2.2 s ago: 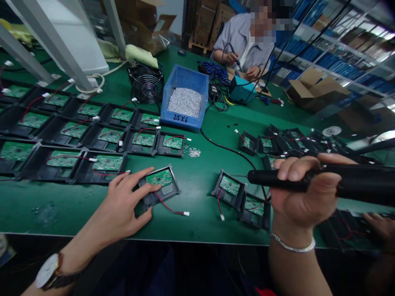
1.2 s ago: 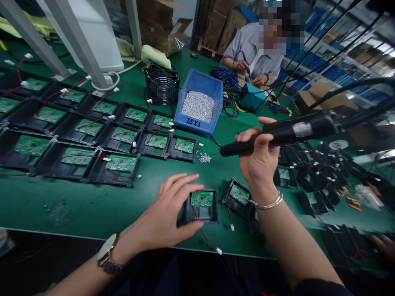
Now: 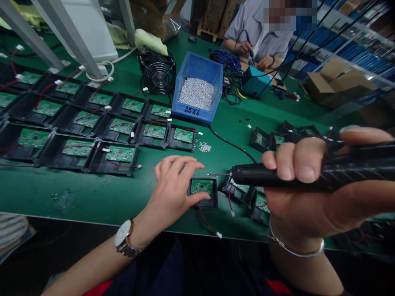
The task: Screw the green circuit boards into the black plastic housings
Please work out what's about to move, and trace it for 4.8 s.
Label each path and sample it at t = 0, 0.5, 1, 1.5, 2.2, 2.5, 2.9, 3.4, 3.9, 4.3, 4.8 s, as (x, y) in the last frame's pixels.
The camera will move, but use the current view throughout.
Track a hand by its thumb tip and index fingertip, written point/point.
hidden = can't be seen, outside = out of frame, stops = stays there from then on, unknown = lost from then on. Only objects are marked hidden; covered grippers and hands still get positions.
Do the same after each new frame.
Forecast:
black electric screwdriver: (318, 171) (316, 182) (308, 184) (306, 183) (306, 182) (306, 183) (308, 183) (308, 182) (306, 180) (297, 176) (288, 177)
black housing with green circuit board: (202, 192) (204, 192) (204, 191) (205, 191) (204, 190) (206, 188) stops
left hand: (206, 192)/(203, 171) (202, 191)/(206, 185) (203, 190)/(206, 185) (201, 192)/(204, 186) (200, 190)/(204, 187) (199, 190)/(202, 183) (203, 189)/(204, 184) (205, 188)/(206, 183) stops

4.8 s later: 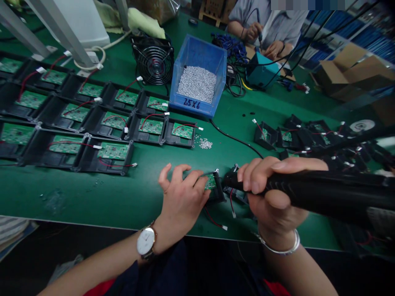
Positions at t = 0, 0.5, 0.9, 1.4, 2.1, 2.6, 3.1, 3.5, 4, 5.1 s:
black electric screwdriver: (312, 189) (315, 188) (285, 122) (317, 125) hidden (319, 177) (290, 195) (270, 197) (249, 219) (303, 154)
black housing with green circuit board: (208, 187) (208, 186) (203, 192) (198, 194) stops
left hand: (207, 186)/(208, 181) (206, 186)/(207, 182) (204, 194)/(204, 178) (196, 176)/(191, 164) (189, 171)/(192, 173) (192, 173)/(195, 177) (196, 192)/(198, 178) (195, 190)/(199, 178) (196, 189)/(200, 180) (200, 181)/(195, 166)
right hand: (274, 209)/(285, 170) (246, 207)/(254, 166) (250, 128)/(256, 110) (278, 137)/(276, 108) unknown

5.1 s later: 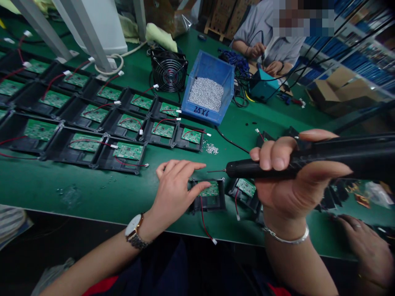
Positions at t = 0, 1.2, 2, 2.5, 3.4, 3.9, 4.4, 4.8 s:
black electric screwdriver: (312, 160) (319, 197) (381, 187) (387, 215) outside (334, 213) (248, 178) (181, 151)
black housing with green circuit board: (209, 196) (211, 194) (208, 185) (231, 188) (274, 186) stops
black housing with green circuit board: (78, 148) (78, 148) (78, 148) (78, 148) (78, 148) (78, 148) (78, 148) (84, 155)
black housing with green circuit board: (33, 136) (33, 136) (33, 136) (33, 136) (33, 136) (33, 136) (33, 136) (40, 144)
left hand: (210, 183)/(205, 169) (213, 218)/(215, 178) (207, 202)/(213, 170) (231, 205)/(239, 174) (252, 213)/(261, 176) (68, 145)/(8, 126) (8, 130)/(0, 126) (10, 140)/(6, 131)
right hand: (338, 165)/(309, 140) (295, 202)/(294, 178) (383, 195)/(348, 169) (350, 199)/(349, 193) outside unknown

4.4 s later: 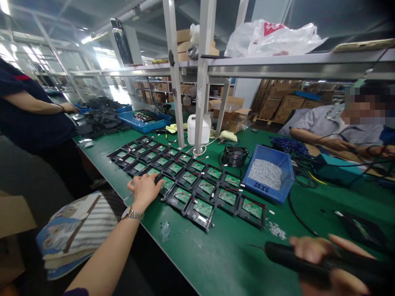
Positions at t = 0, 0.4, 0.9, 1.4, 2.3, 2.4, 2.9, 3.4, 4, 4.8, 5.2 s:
black electric screwdriver: (340, 273) (266, 222) (335, 292) outside hidden hidden hidden hidden hidden hidden outside
black housing with green circuit board: (201, 212) (204, 215) (238, 263) outside outside stops
black housing with green circuit board: (180, 198) (183, 201) (205, 239) (274, 290) outside outside outside outside outside hidden hidden
black housing with green circuit board: (165, 186) (167, 189) (183, 219) (230, 255) (230, 251) stops
black housing with green circuit board: (151, 174) (152, 177) (165, 201) (207, 225) (200, 223) stops
left hand: (161, 180)/(157, 177) (160, 185)/(158, 179) (174, 210)/(172, 204) (221, 230)/(217, 225) (293, 246)/(294, 245) (297, 242)/(295, 241) (332, 273)/(332, 269) outside outside outside outside

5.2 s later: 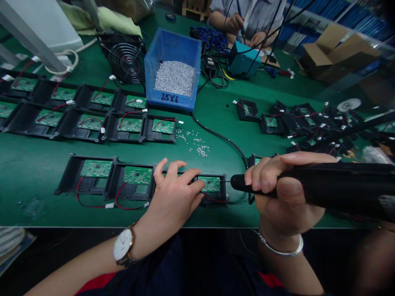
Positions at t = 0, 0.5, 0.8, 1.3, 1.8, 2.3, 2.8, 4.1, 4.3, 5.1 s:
black electric screwdriver: (318, 185) (310, 190) (315, 188) (324, 157) (293, 125) (293, 124) (322, 159) (318, 184) (310, 190) (291, 200)
left hand: (199, 191)/(202, 190) (200, 191)/(203, 191) (201, 193)/(204, 190) (200, 189)/(203, 185) (200, 191)/(203, 180) (188, 172)/(187, 176) (202, 170)/(200, 164) (204, 197)/(206, 165) (199, 190)/(205, 176) (195, 188)/(207, 179)
right hand: (283, 182)/(292, 161) (254, 180)/(277, 167) (260, 180)/(279, 167) (285, 192)/(261, 153) (256, 126)/(262, 112) (263, 118)/(264, 112) unknown

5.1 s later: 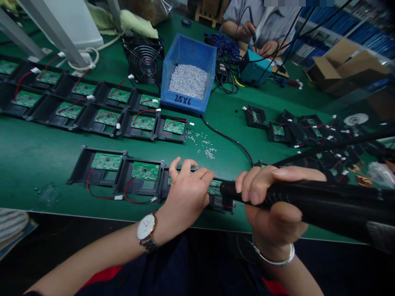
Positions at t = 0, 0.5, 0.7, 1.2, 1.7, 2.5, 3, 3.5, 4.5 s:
black electric screwdriver: (312, 202) (303, 197) (309, 181) (289, 137) (330, 156) (353, 181) (347, 192) (339, 215) (331, 163)
left hand: (202, 188)/(214, 180) (204, 186)/(211, 184) (204, 187)/(212, 180) (205, 187)/(215, 177) (212, 177)/(211, 163) (210, 174)/(213, 177) (223, 197)/(223, 178) (209, 214)/(217, 180) (213, 214)/(217, 176)
right hand: (286, 222)/(283, 179) (244, 206)/(254, 175) (288, 187)/(288, 161) (253, 134)/(261, 125) (349, 152)/(330, 130) unknown

